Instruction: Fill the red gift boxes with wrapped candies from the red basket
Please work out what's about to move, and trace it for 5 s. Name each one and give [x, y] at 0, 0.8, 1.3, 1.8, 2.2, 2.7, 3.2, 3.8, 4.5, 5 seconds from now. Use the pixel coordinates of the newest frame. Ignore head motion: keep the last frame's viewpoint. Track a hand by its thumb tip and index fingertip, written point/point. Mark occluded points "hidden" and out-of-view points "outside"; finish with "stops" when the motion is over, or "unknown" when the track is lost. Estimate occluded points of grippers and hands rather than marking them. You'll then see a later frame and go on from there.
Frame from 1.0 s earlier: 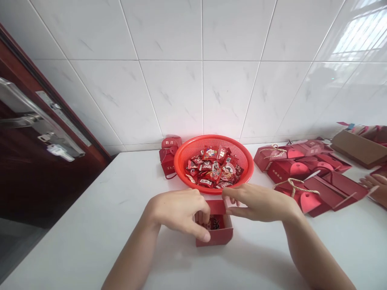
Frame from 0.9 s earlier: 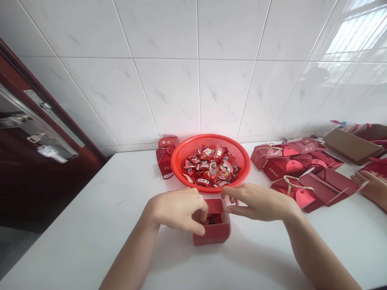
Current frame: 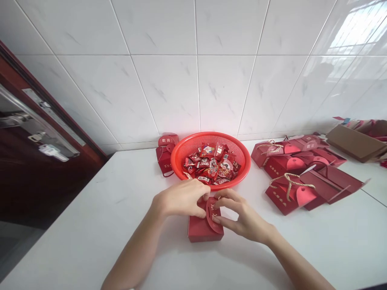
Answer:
red gift box with cream double-happiness panel: [206, 222] [206, 220] [211, 229] [213, 229] [213, 230] [216, 235] [214, 184] [208, 166] [213, 168] [214, 170]
left hand: [204, 214]/[199, 206] [195, 212]/[198, 200] [207, 228]/[203, 214] [210, 227]/[202, 213] [210, 226]/[203, 215] [217, 225]/[210, 211] [208, 179]/[214, 151] [199, 145]/[203, 147] [204, 151]/[207, 153] [206, 153]/[208, 156]
right hand: [215, 218]/[213, 213] [217, 216]/[215, 211] [213, 218]/[211, 216] [215, 243]/[207, 211] [215, 270]/[205, 212] [224, 253]/[207, 214] [225, 174]/[210, 157] [217, 145]/[203, 148] [218, 146]/[207, 153] [218, 148]/[208, 155]

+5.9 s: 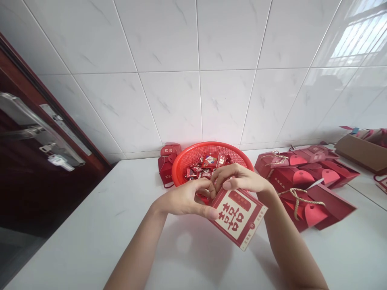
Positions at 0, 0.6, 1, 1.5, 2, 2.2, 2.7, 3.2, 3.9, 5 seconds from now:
red gift box with cream double-happiness panel: [237, 215] [236, 222] [255, 230] [263, 222] [278, 226] [280, 225] [283, 225] [302, 213] [313, 217] [313, 217]
red gift box with gold emblem and red cord: [166, 171] [166, 171] [166, 171] [166, 171] [166, 171] [166, 171] [166, 171] [166, 171] [166, 172] [202, 181]
large red gift box with gold rope handle: [314, 208] [314, 208] [314, 208] [314, 208] [314, 208] [314, 208] [321, 209] [344, 208] stops
left hand: [220, 217]/[220, 200] [221, 230]/[217, 206] [249, 256]/[244, 220] [256, 239]/[253, 227] [273, 236]/[273, 225] [280, 243]/[277, 221] [276, 245]/[268, 201] [294, 240]/[287, 214] [169, 161]/[166, 155] [185, 158]/[184, 164]
right hand: [222, 187]/[217, 196] [233, 211]/[218, 202] [270, 246]/[246, 212] outside/[240, 283] outside [299, 223]/[289, 218] [341, 208]/[346, 209] [304, 242]/[298, 234] [228, 240]/[226, 246] [218, 158]/[215, 160]

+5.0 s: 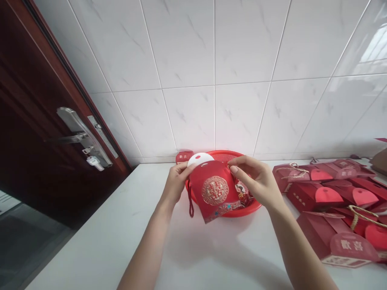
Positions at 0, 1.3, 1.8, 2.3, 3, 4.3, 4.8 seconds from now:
red gift box with gold emblem and red cord: [215, 189] [219, 210] [218, 212] [220, 218] [228, 208] [219, 209] [220, 214]
left hand: [199, 165]/[198, 171] [217, 178]/[219, 182] [217, 180]/[218, 184] [219, 181]/[219, 188] [214, 181]/[214, 190] [224, 211]/[222, 188] [198, 206]/[219, 192]
right hand: [231, 167]/[228, 169] [227, 183]/[213, 183] [228, 188]/[216, 186] [231, 202]/[219, 191] [245, 224]/[235, 192] [237, 206]/[241, 202] [247, 218]/[246, 211]

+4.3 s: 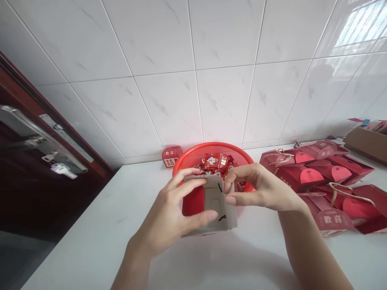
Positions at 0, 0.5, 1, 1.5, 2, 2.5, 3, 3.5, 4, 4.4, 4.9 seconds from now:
red gift box with gold emblem and red cord: [209, 205] [210, 211] [217, 241] [217, 244] [213, 241] stops
candy packet with cartoon face: hidden hidden [231, 184] [231, 184] [231, 184] [231, 184] [231, 184] [230, 181] [212, 167] [204, 158] [205, 160]
left hand: [213, 209]/[209, 184] [183, 208]/[206, 190] [195, 235]/[216, 221] [194, 239]/[221, 223] [205, 227]/[222, 218] [212, 196]/[217, 191] [213, 197]/[216, 191] [214, 194]/[216, 186] [215, 174]/[216, 175] [209, 167]/[212, 166] [211, 170]/[214, 166]
right hand: [225, 203]/[229, 198] [236, 215]/[235, 207] [258, 258]/[249, 246] [240, 237]/[232, 231] [237, 201]/[229, 194] [230, 175]/[227, 171] [234, 182]/[231, 177] [233, 177]/[232, 177] [216, 164]/[221, 169] [213, 162]/[216, 170] [214, 162]/[215, 168]

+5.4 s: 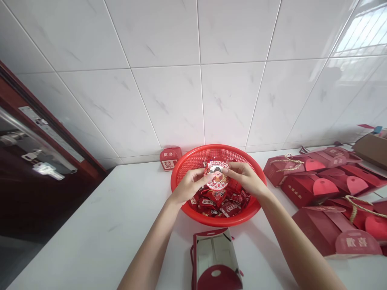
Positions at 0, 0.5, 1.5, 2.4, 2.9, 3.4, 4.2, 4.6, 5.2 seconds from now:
candy packet with cartoon face: [217, 175] [216, 176] [203, 175] [203, 178] hidden hidden hidden hidden hidden
bunch of small red-and-white wrapped candies: hidden hidden hidden [218, 157] [210, 166] [203, 164] [205, 166] stops
left hand: [216, 173]/[220, 172] [215, 172]/[217, 175] [196, 175]/[199, 178] [198, 176]/[202, 169] [212, 171]/[214, 169] [209, 167]/[205, 171] [209, 169]/[206, 168] [211, 170]/[211, 167] [210, 172]/[205, 165]
right hand: [221, 168]/[220, 176] [220, 169]/[221, 177] [223, 201]/[215, 192] [216, 162]/[215, 162] [210, 174]/[209, 171] [223, 183]/[218, 178] [218, 174]/[216, 171] [213, 179]/[213, 170] [229, 206]/[216, 186]

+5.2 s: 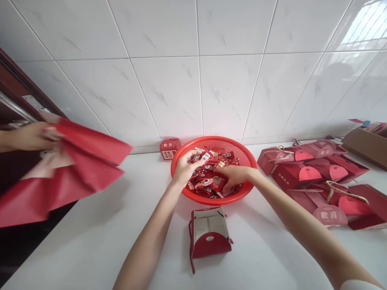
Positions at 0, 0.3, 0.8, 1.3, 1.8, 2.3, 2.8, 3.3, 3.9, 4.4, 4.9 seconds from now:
red gift box with gold emblem and red cord: [210, 233] [210, 233] [210, 233] [210, 233] [210, 233] [210, 233] [210, 233] [210, 233] [219, 237] [226, 240] [224, 240]
bunch of small red-and-white wrapped candies: [201, 157] [201, 158] [201, 158] [200, 156] [199, 155] [192, 151] [201, 166] [197, 177] [203, 236] outside [209, 280]
red snack packet with yellow-black print: hidden hidden [215, 173] [219, 164] [218, 159] [224, 146] [225, 167] [224, 177] [202, 216] [226, 230] [217, 232]
left hand: [206, 160]/[202, 154] [207, 161]/[203, 154] [207, 160]/[203, 154] [206, 160]/[202, 154] [205, 159]/[198, 148] [197, 154]/[192, 149] [207, 175]/[208, 157] [204, 189]/[206, 176] unknown
right hand: [223, 191]/[212, 174] [224, 196]/[208, 181] [213, 173]/[218, 177] [219, 159]/[221, 162] [220, 164]/[213, 154] [228, 150]/[229, 140] [230, 165]/[223, 151] [231, 182]/[226, 168] [212, 211]/[222, 208] [234, 222]/[235, 227] [226, 232]/[225, 236]

